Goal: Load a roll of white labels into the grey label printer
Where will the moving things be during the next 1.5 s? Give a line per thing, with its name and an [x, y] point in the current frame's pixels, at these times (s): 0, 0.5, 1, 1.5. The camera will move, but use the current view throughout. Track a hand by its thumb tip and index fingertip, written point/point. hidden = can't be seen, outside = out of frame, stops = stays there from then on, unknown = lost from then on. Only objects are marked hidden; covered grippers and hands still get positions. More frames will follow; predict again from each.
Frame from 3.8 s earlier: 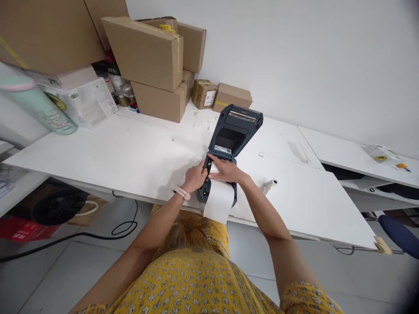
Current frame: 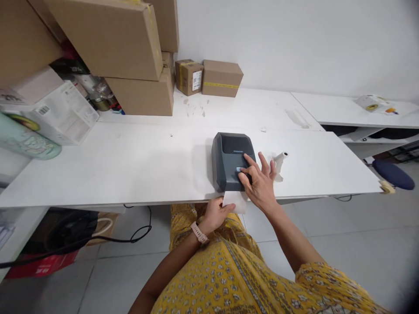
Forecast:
roll of white labels: [234, 201] [236, 203] [242, 207] [243, 201]
left hand: [236, 204]/[231, 209] [239, 208]/[234, 211] [221, 185]/[215, 167] [222, 179]/[214, 168]
right hand: [240, 173]/[240, 173] [240, 173]/[240, 172] [265, 175]/[258, 160] [259, 179]/[257, 162]

